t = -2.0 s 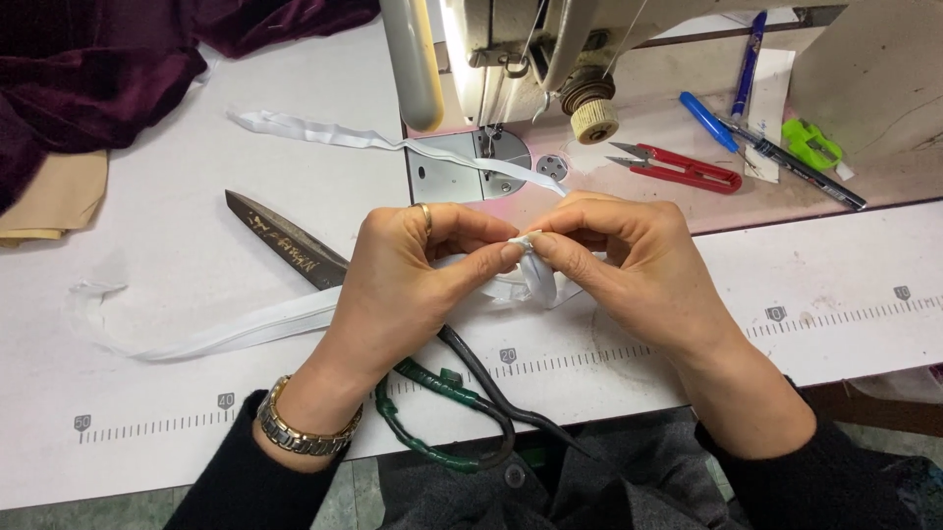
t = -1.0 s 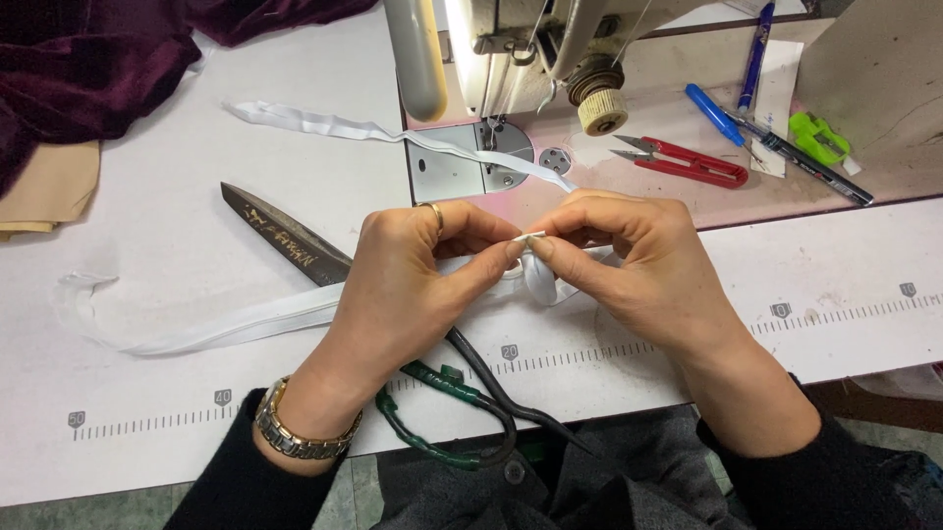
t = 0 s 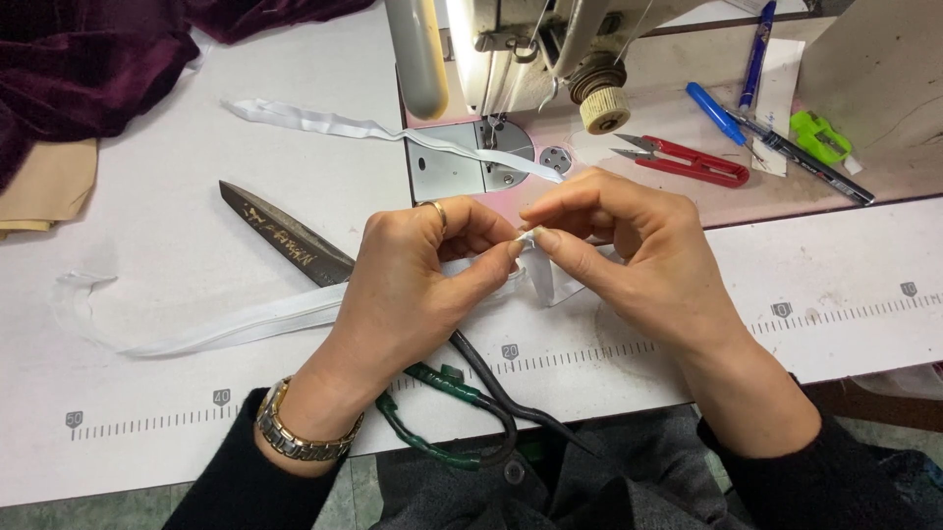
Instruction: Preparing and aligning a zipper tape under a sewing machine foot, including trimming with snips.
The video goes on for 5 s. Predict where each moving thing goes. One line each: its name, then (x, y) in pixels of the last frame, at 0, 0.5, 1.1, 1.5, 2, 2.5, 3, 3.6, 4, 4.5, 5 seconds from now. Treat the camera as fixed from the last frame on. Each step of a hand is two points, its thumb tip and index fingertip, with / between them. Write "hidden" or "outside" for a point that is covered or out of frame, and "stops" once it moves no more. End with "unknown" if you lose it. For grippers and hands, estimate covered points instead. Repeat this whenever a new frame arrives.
right hand: (535, 237)/(525, 220) (528, 241)/(523, 233) (537, 246)/(544, 240) (540, 245)/(547, 242) (544, 251)/(562, 233) (538, 249)/(541, 236) (539, 245)/(535, 230) (538, 241)/(534, 231) (535, 236)/(541, 238) (522, 232)/(532, 240) (525, 229)/(529, 235)

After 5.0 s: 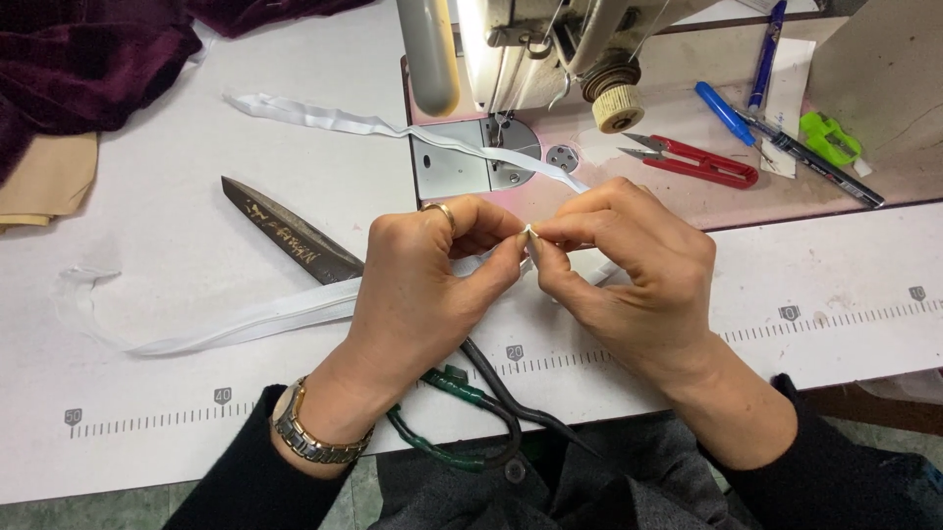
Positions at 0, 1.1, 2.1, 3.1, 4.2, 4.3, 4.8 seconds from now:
white zipper: (286, 312) (287, 312) (287, 313) (264, 315) (255, 237) stops
narrow white fabric strip: (479, 152) (479, 152) (481, 151) (489, 150) (638, 239) (635, 237) (630, 240)
left hand: (523, 244)/(524, 243) (520, 245)/(521, 239) (520, 237)/(526, 222) (502, 235)/(504, 240) (501, 211)/(507, 211) (497, 207)/(504, 206) (495, 205)/(504, 206)
right hand: (534, 227)/(539, 233) (541, 222)/(538, 227) (545, 237)/(519, 221) (547, 202)/(509, 190) (527, 164)/(523, 164) (527, 171)/(532, 159) (535, 160)/(534, 166)

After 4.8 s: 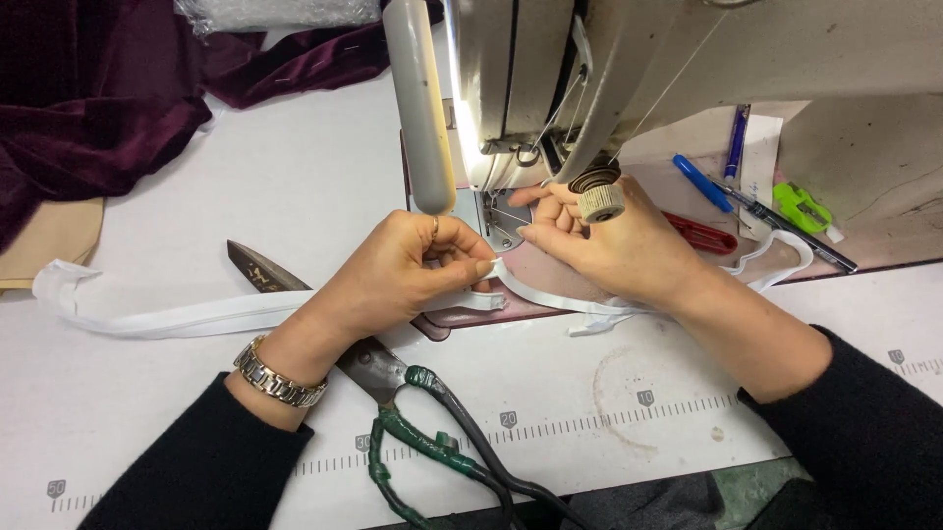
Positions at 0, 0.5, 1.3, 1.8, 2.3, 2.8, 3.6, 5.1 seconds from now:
left hand: (490, 272)/(498, 272) (493, 260)/(499, 269) (496, 263)/(500, 274) (496, 265)/(500, 272) (494, 264)/(499, 268) (496, 260)/(499, 261) (477, 251)/(479, 254) (482, 255)/(446, 278)
right hand: (527, 227)/(527, 233) (602, 195)/(599, 160) (656, 144)/(657, 161) (517, 230)/(521, 231) (579, 161)/(572, 159) (520, 264)/(509, 256) (508, 252)/(505, 250) (499, 240)/(512, 238)

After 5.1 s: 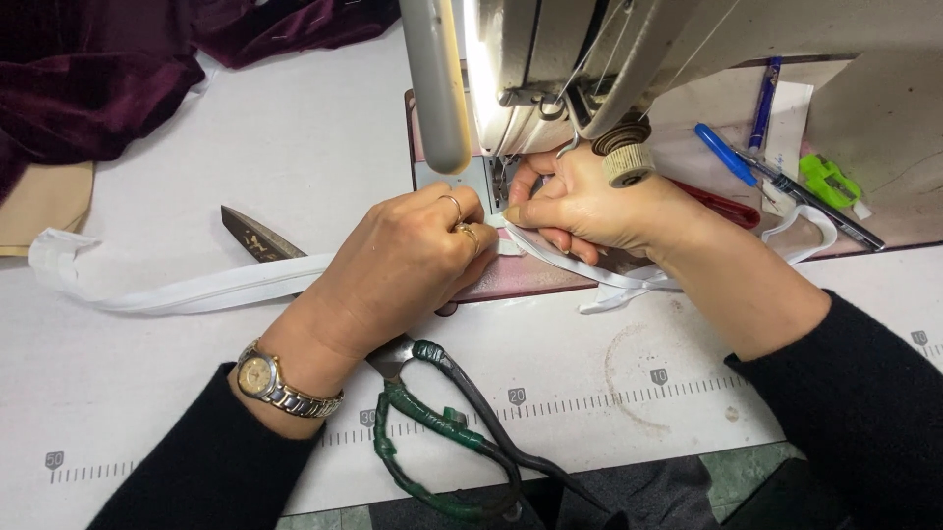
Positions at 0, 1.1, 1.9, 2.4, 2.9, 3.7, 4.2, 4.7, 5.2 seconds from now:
white zipper: (258, 283) (263, 313) (271, 322) (271, 321) (266, 313) (261, 300) (262, 297) stops
narrow white fabric strip: (631, 283) (630, 284) (632, 286) (620, 291) (613, 294) stops
left hand: (490, 228)/(452, 252) (505, 221)/(482, 226) (505, 226)/(472, 243) (509, 227)/(469, 246) (506, 218)/(469, 239) (494, 211)/(494, 205) (494, 208)/(493, 204) (496, 210)/(493, 208) (489, 205)/(490, 211)
right hand: (507, 213)/(521, 212) (511, 216)/(519, 216) (513, 214)/(519, 215) (549, 221)/(511, 220) (549, 221)/(511, 216) (546, 207)/(510, 201) stops

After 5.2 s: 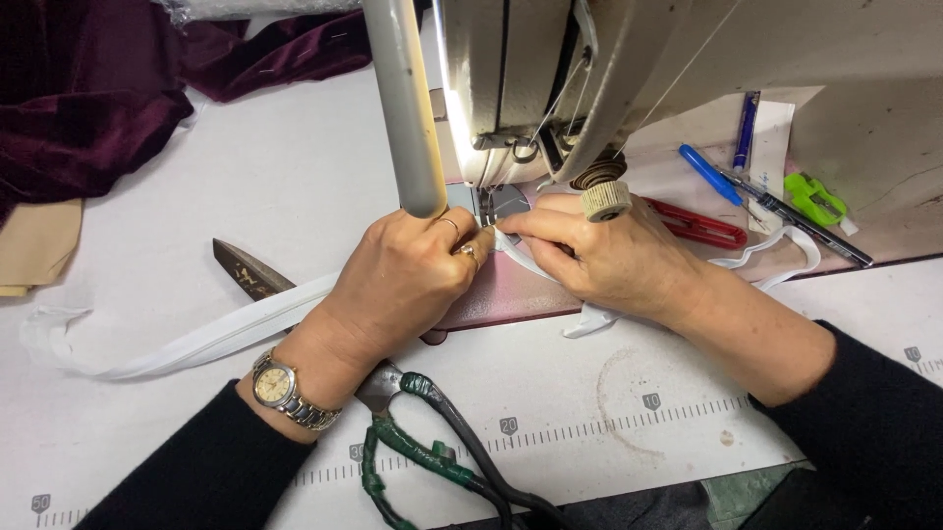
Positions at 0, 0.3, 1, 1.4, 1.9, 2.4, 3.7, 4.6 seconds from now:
white zipper: (250, 324) (248, 322) (250, 322) (244, 307) stops
left hand: (477, 230)/(479, 235) (483, 230)/(478, 232) (484, 229)/(474, 239) (474, 239)/(470, 251) (463, 237)/(463, 250) (461, 226)/(458, 252) (470, 259)/(478, 252) (478, 260)/(487, 250)
right hand: (535, 232)/(502, 223) (535, 234)/(502, 225) (534, 236)/(500, 222) (524, 238)/(506, 233) (522, 245)/(508, 228) (529, 256)/(517, 228) (533, 262)/(524, 244) (535, 258)/(531, 255)

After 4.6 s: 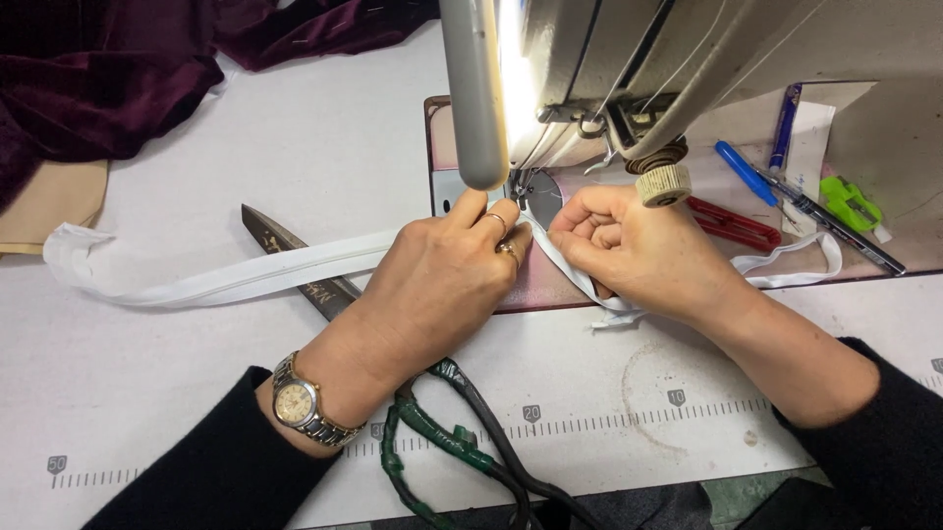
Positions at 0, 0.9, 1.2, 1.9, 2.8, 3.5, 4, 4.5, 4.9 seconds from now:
narrow white fabric strip: (616, 306) (753, 263) (746, 263) (612, 317) (618, 309) (617, 311) (613, 311) (602, 326) (629, 309)
left hand: (508, 246)/(517, 237) (507, 247)/(501, 253) (503, 248)/(498, 255) (499, 244)/(506, 250) (500, 249)/(508, 245) (493, 246)/(496, 247) (500, 248)/(501, 244) (505, 233)/(517, 225) (496, 245)/(507, 234)
right hand: (563, 249)/(558, 245) (548, 271)/(532, 262) (541, 276)/(523, 268) (553, 266)/(539, 262) (561, 231)/(532, 225) (563, 237)/(532, 227) (565, 237)/(531, 231) (568, 247)/(549, 238) (573, 218)/(535, 208)

